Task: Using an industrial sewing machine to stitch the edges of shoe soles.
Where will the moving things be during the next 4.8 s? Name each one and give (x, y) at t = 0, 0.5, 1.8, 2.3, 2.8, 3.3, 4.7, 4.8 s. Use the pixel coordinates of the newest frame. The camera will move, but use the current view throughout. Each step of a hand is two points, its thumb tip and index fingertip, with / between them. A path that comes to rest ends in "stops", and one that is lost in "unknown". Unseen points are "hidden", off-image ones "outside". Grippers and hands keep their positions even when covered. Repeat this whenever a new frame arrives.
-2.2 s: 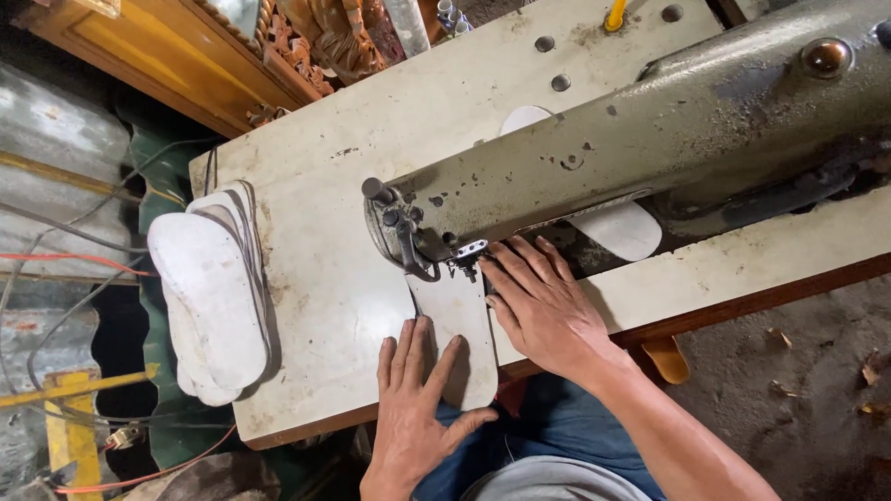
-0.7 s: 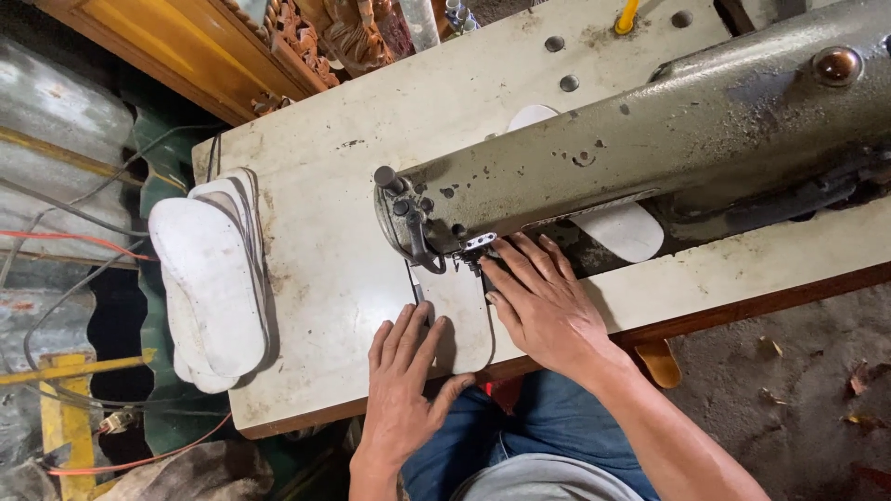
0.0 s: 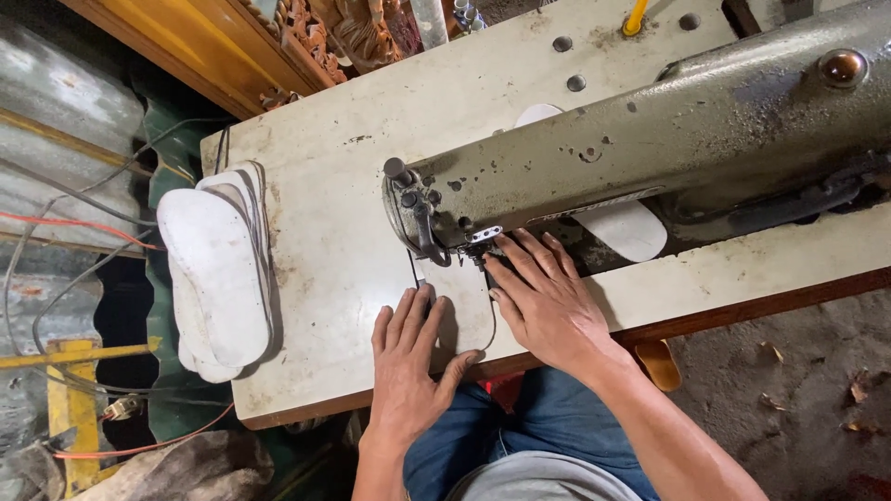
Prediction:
white shoe sole: (447, 257) (444, 249) (435, 226) (436, 214) (432, 206) (426, 202) (375, 275) (386, 298)
left hand: (474, 353)/(444, 298) (474, 342)/(441, 287) (471, 316)/(434, 265) (463, 311)/(428, 255) (456, 301)/(431, 263) (463, 292)/(431, 235) (398, 288)/(354, 259) (399, 309)/(357, 283)

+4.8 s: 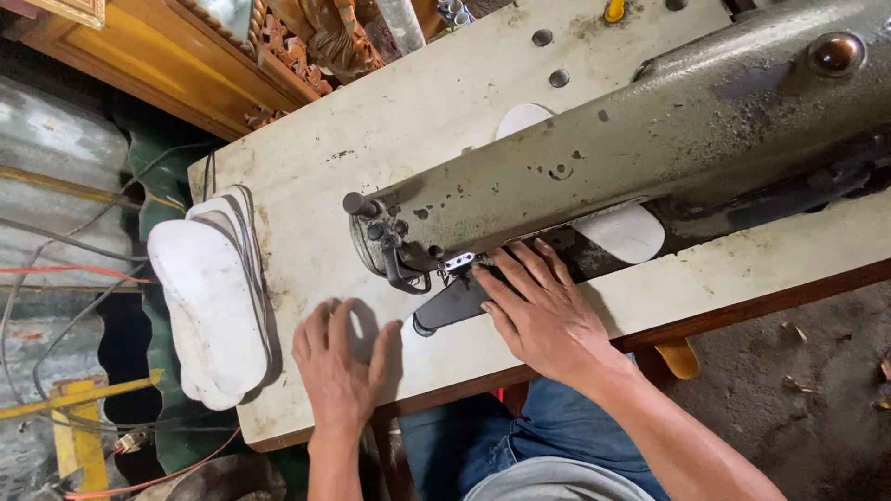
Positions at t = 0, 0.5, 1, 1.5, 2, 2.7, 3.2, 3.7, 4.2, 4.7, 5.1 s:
white shoe sole: (379, 317) (443, 350) (453, 339) (447, 333) (445, 322) (443, 306) (441, 296) (439, 287) (437, 281) (434, 266) (431, 257)
left hand: (393, 328)/(349, 304) (465, 416)/(419, 374) (499, 440)/(450, 369) (482, 431)/(443, 363) (475, 418)/(441, 355) (467, 402)/(435, 346) (459, 393)/(428, 339) (455, 385)/(423, 333) (451, 377)/(421, 325) (442, 366)/(412, 313) (439, 357)/(408, 305)

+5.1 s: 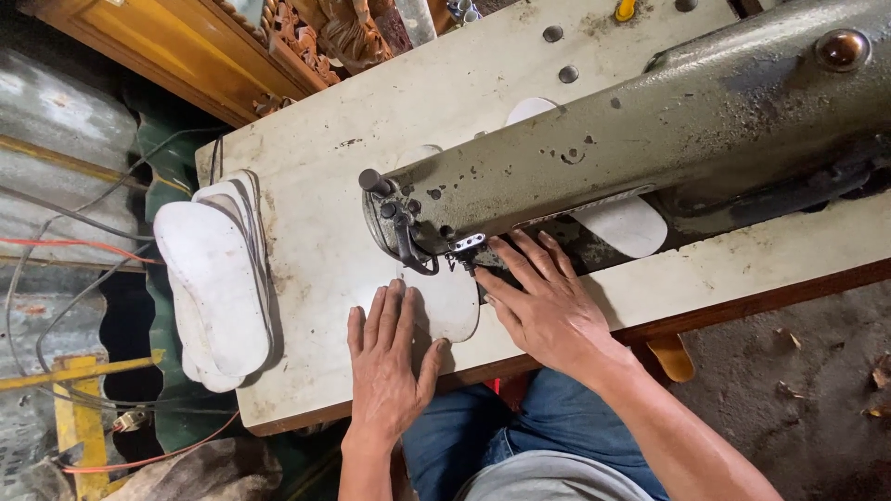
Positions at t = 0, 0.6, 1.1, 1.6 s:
white shoe sole: (436, 244) (432, 232) (428, 223) (424, 216)
left hand: (441, 343)/(412, 290) (433, 330)/(408, 280) (433, 321)/(407, 273) (431, 311)/(404, 271)

